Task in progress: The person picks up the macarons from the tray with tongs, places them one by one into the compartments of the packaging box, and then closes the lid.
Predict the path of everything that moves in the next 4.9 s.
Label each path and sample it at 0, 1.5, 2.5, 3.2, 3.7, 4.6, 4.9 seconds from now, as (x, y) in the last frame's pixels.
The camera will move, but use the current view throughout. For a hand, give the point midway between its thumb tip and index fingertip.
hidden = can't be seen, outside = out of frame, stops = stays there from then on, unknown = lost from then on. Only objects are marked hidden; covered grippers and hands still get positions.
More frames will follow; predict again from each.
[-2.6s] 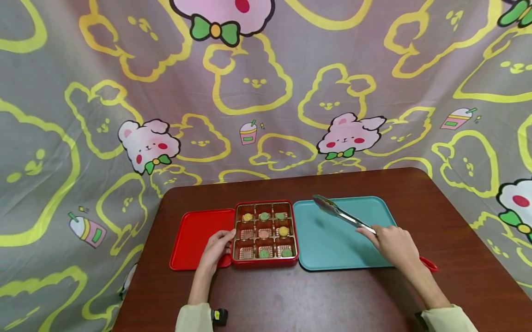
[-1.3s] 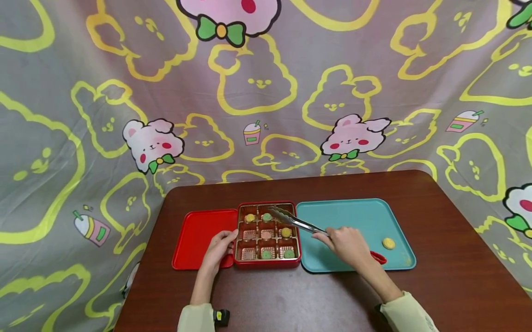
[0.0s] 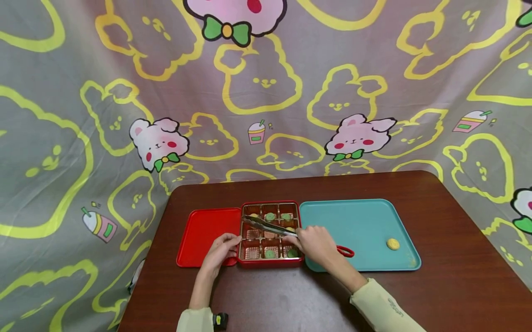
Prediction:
metal tongs with red handles: (295, 236) (380, 243) (419, 258) (440, 271) (450, 277) (439, 266) (421, 256)
yellow macaron: (393, 243) (393, 243) (393, 243) (393, 243) (393, 243) (392, 228) (373, 218)
right hand: (294, 243) (373, 248) (415, 263) (436, 274) (443, 282) (434, 273) (415, 263)

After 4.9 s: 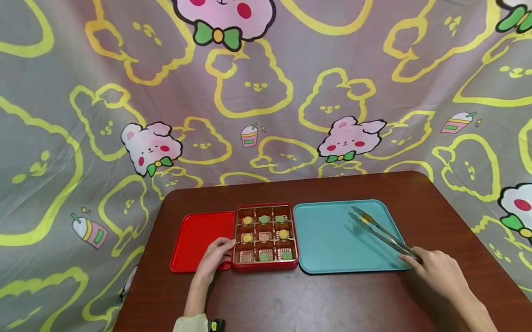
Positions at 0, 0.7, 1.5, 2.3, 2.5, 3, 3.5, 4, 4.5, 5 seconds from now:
metal tongs with red handles: (412, 255) (363, 243) (318, 245) (296, 254) (296, 254) (295, 250) (313, 244) (355, 240) (388, 240) (419, 239)
yellow macaron: (366, 219) (317, 216) (273, 230) (251, 245) (250, 246) (244, 256) stops
right hand: (407, 262) (360, 251) (320, 255) (298, 262) (297, 262) (297, 259) (313, 253) (351, 249) (385, 247) (417, 245)

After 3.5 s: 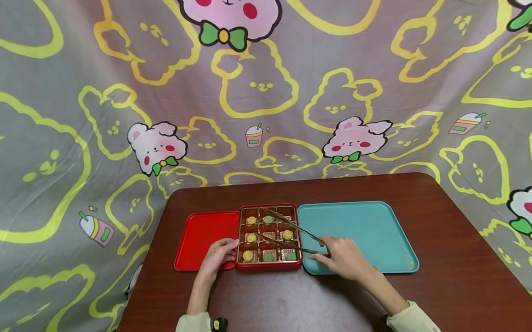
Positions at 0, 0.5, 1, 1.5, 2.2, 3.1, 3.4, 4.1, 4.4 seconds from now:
metal tongs with red handles: (318, 245) (360, 242) (393, 243) (426, 242) (444, 248) (437, 250) (439, 251) stops
left hand: (238, 244) (238, 244) (238, 244) (237, 242) (238, 244) (237, 243) (234, 244) (177, 238) (176, 248)
right hand: (317, 254) (355, 250) (390, 250) (423, 248) (440, 254) (430, 257) (434, 253) (370, 213) (317, 214)

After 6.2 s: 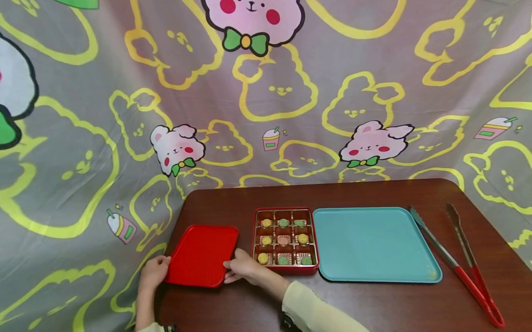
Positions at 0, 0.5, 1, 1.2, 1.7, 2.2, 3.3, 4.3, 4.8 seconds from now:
red square box lid: (202, 255) (213, 235) (250, 220) (259, 212) (269, 204) (281, 216) (282, 231) (284, 232) (285, 235)
right hand: (221, 263) (241, 237) (280, 216) (290, 210) (306, 201) (312, 204) (308, 222) (309, 223) (310, 227)

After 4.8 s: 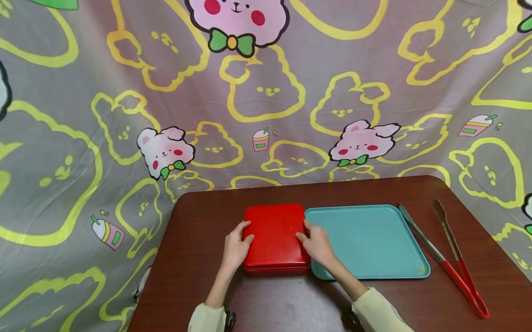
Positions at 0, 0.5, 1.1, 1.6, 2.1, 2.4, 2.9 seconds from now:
left hand: (251, 229) (251, 233) (251, 235) (247, 222) (247, 213) (247, 212) (246, 237)
right hand: (301, 227) (300, 231) (300, 232) (301, 216) (296, 208) (297, 207) (301, 235)

